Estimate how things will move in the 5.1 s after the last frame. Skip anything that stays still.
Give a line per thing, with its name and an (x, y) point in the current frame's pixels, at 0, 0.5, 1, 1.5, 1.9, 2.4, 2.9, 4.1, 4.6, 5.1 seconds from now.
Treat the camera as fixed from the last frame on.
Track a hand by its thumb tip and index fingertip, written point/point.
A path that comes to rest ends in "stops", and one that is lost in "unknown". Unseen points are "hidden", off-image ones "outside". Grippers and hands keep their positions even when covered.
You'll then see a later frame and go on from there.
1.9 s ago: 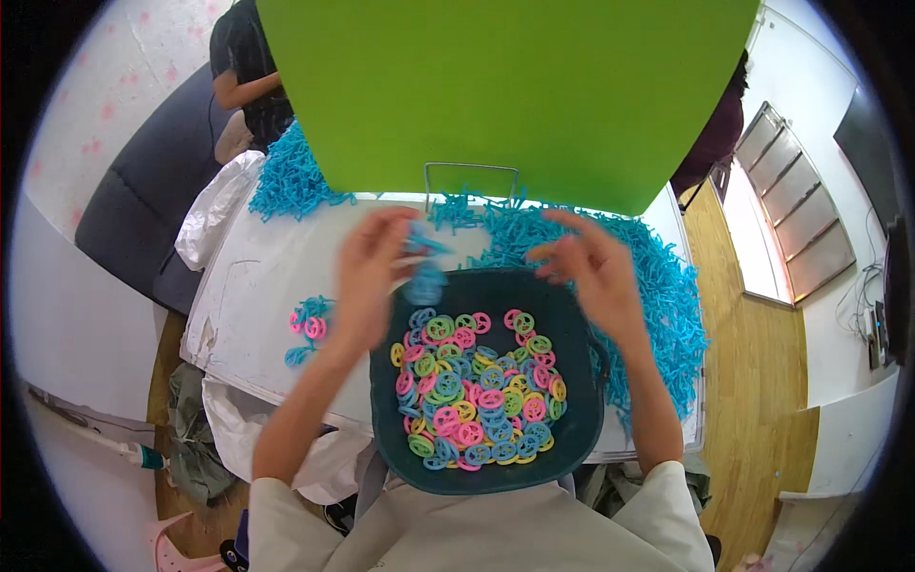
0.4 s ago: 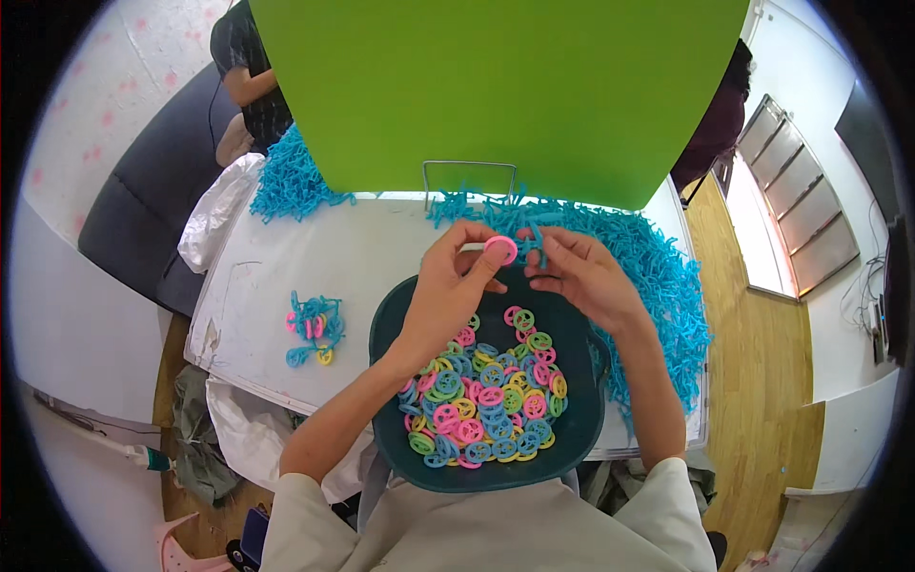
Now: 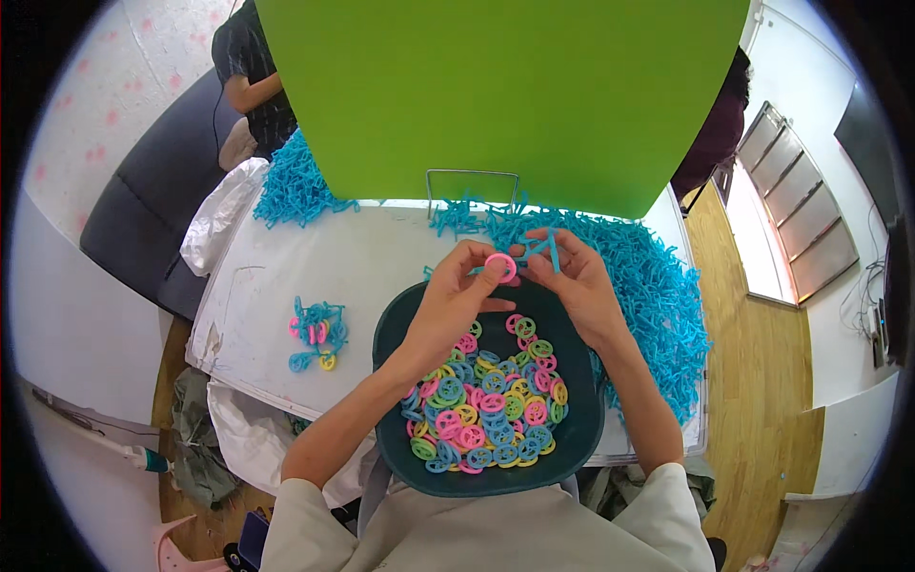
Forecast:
blue plastic bicycle frame: (542, 250) (529, 260) (525, 264) (526, 274) (529, 269) (536, 276) (520, 262) (538, 261) (527, 263) (525, 269)
pink plastic wheel: (500, 267) (493, 267) (486, 260) (491, 268) (500, 261) (512, 269) (490, 258) (549, 293) (540, 297) (531, 301)
pink plastic wheel: (515, 325) (515, 325) (515, 325) (515, 325) (515, 325) (515, 325) (515, 325) (492, 262) stops
left hand: (502, 257)/(506, 262) (495, 262)/(500, 256) (485, 251)/(492, 258) (495, 263)/(495, 265) (494, 258)/(504, 247) (500, 270)/(506, 254) (482, 252)/(489, 245) (501, 261)/(508, 247) (499, 263)/(503, 263) (498, 269)/(498, 266)
right hand: (529, 259)/(524, 237) (518, 276)/(522, 256) (522, 277)/(520, 265) (520, 284)/(516, 272) (521, 275)/(518, 271) (530, 268)/(519, 276) (527, 268)/(516, 245) (529, 263)/(523, 254) (518, 280)/(518, 241) (513, 283)/(511, 249)

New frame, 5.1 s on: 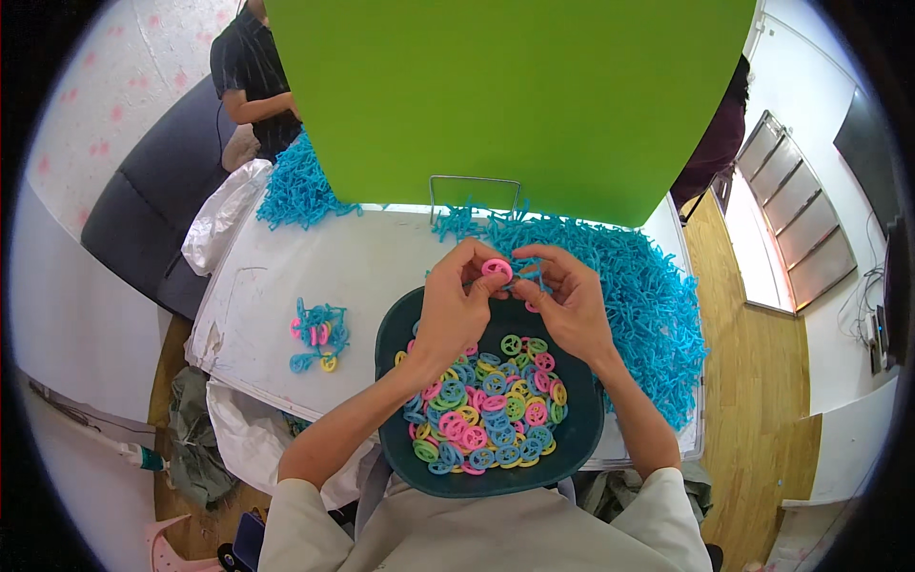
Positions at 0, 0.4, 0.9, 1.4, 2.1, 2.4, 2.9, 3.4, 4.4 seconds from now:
blue plastic bicycle frame: (528, 273) (533, 267) (529, 275) (526, 281) (521, 280) (483, 276) (384, 310) (313, 335) (313, 335)
pink plastic wheel: (533, 305) (541, 296) (527, 306) (523, 316) (517, 311) (465, 305) (375, 335) (312, 355) (312, 355)
pink plastic wheel: (496, 272) (510, 265) (510, 258) (509, 264) (508, 264) (470, 252) (374, 291) (312, 319) (312, 319)
blue plastic bicycle frame: hidden hidden hidden hidden hidden hidden hidden (586, 231) (532, 270)
green plastic wheel: (510, 345) (510, 345) (510, 345) (510, 345) (510, 345) (510, 345) (510, 345) (506, 324) (496, 274)
left hand: (501, 273)/(502, 270) (509, 264)/(515, 239) (501, 257)/(506, 249) (502, 261)/(505, 255) (497, 263)/(498, 260) (458, 240)/(468, 233) (317, 290)/(324, 279) (504, 344)/(519, 330) (496, 269)/(495, 272)
right hand: (516, 287)/(514, 253) (525, 274)/(527, 248) (525, 272)/(526, 262) (524, 275)/(526, 271) (519, 278)/(525, 269) (517, 280)/(515, 251) (579, 278)/(579, 259) (576, 242)/(578, 226) (520, 282)/(517, 267)

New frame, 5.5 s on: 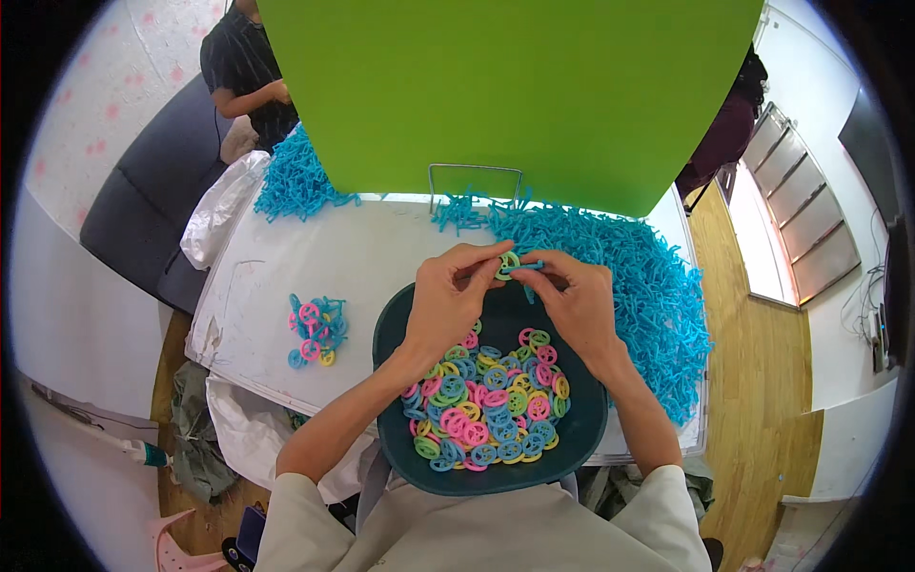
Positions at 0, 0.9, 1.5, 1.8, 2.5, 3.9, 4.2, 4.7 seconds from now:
blue plastic bicycle frame: (526, 275) (505, 282) (525, 264) (526, 259) (517, 279) (537, 260) (494, 268) (479, 291)
green plastic wheel: (506, 265) (492, 263) (556, 270) (557, 261) (544, 274) (553, 279) (546, 307) hidden
green plastic wheel: (473, 327) (473, 327) (484, 285) (491, 261) (488, 274) (512, 266) (447, 286) hidden
left hand: (497, 261)/(509, 241) (481, 255)/(495, 247) (479, 321)/(487, 313) (484, 257)/(485, 254) (487, 266)/(486, 267) (496, 270)/(507, 256) (424, 289)/(432, 266) (431, 296)/(433, 270)
right hand: (523, 272)/(528, 260) (518, 289)/(509, 266) (528, 264)/(524, 255) (528, 264)/(534, 253) (518, 279)/(527, 274) (529, 255)/(530, 264) (509, 308)/(556, 298) (340, 381)/(361, 367)

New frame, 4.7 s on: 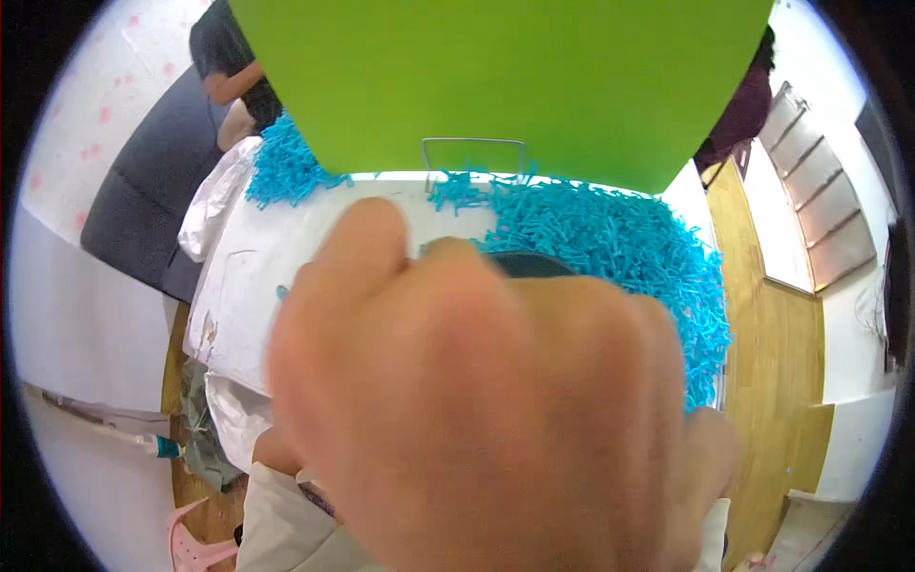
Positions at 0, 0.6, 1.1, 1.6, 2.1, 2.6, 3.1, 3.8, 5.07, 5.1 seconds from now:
blue plastic bicycle frame: (472, 283) (453, 312) (494, 252) (315, 289) (315, 289) (315, 289) (315, 289) (315, 289) hidden hidden
green plastic wheel: hidden hidden (502, 295) (317, 300) stops
green plastic wheel: hidden hidden (448, 265) (297, 285) stops
blue plastic bicycle frame: hidden hidden hidden hidden hidden hidden (616, 193) (534, 258) (535, 230) (535, 230)
green plastic wheel: hidden hidden (443, 318) (443, 318) (463, 294) (485, 266) (511, 233) (502, 232) stops
left hand: (401, 299)/(405, 267) (446, 318)/(455, 281) (440, 272)/(450, 243) (300, 267)/(302, 242) (442, 333)/(459, 315) (458, 307)/(465, 284) (515, 228)/(509, 224) (507, 225)/(506, 224) (497, 229)/(493, 232) (497, 229)/(492, 233)
right hand: (300, 400)/(316, 391) (365, 407)/(394, 399) (489, 277)/(491, 276) (576, 240)/(576, 220) (583, 252)/(572, 228) (583, 229)/(589, 211) (604, 195)/(614, 187) (520, 254)/(533, 237) (522, 250)/(525, 211) (522, 251)/(522, 212)

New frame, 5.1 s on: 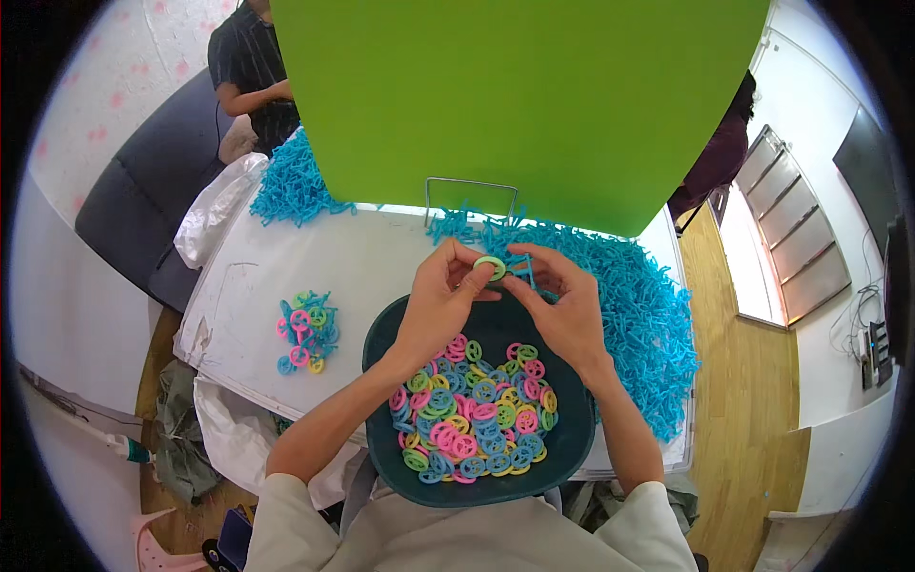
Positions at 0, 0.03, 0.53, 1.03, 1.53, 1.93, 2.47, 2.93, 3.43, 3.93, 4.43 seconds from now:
blue plastic bicycle frame: (520, 266) (520, 266) (521, 278) (517, 288) (514, 288) (509, 306) (513, 284) (528, 267) (522, 280) (527, 277) (528, 274)
green plastic wheel: (489, 267) (489, 267) (490, 274) (500, 266) (498, 267) (499, 276) (519, 301) (522, 303) (526, 305) stops
green plastic wheel: (472, 350) (472, 350) (472, 350) (472, 350) (472, 350) (472, 350) (481, 312) (491, 267) (488, 277) (500, 277) (501, 276)
left hand: (488, 263)/(484, 267) (488, 264)/(483, 267) (491, 270)/(487, 269) (489, 264)/(500, 251) (491, 263)/(493, 251) (491, 270)/(498, 268) (476, 346)/(483, 340) (481, 269)/(489, 258) (478, 275)/(480, 269) (475, 277)/(498, 258) (480, 283)/(498, 258)
right hand: (508, 283)/(512, 250) (508, 284)/(510, 251) (504, 287)/(508, 247) (514, 272)/(514, 267) (516, 270)/(515, 266) (509, 314)/(496, 285) (509, 294)/(509, 276) (536, 272)/(540, 259) (520, 290)/(521, 279) (521, 278)/(516, 279) (522, 272)/(516, 273)

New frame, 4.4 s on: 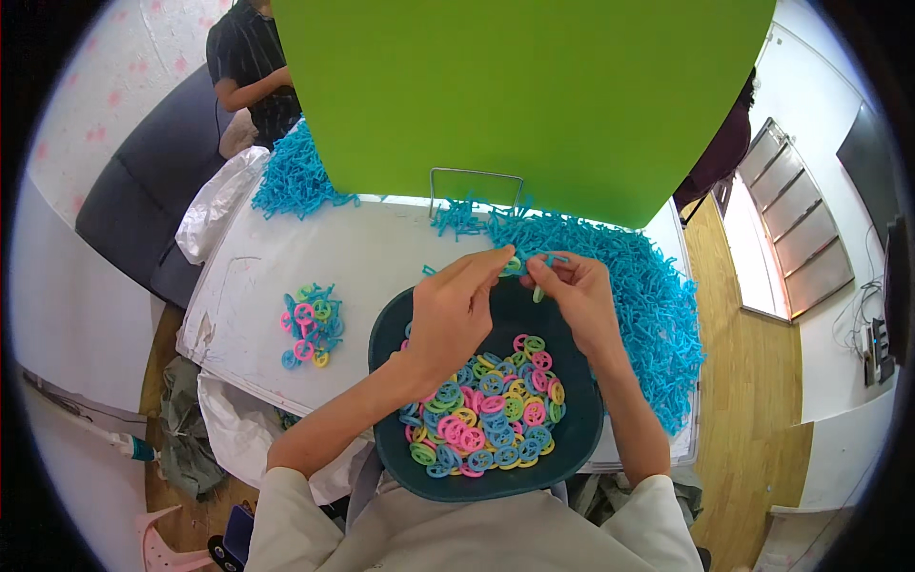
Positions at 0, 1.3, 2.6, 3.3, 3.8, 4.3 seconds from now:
blue plastic bicycle frame: (536, 265) hidden (320, 301) stops
green plastic wheel: (510, 266) (300, 296) stops
pink plastic wheel: hidden (463, 331) (510, 280) (503, 264) (500, 260) (495, 262)
blue plastic bicycle frame: hidden hidden (601, 223) (538, 264) (524, 258) (530, 260)
left hand: (488, 274)/(506, 249) (381, 280)/(390, 263) (518, 285)/(513, 276) (507, 258)/(512, 254) (501, 254)/(506, 255) (491, 249)/(499, 252)
right hand: (529, 262)/(523, 264) (583, 275)/(579, 252) (603, 229)/(603, 216) (553, 246)/(540, 239) (594, 233)/(595, 211) (530, 269)/(529, 256)

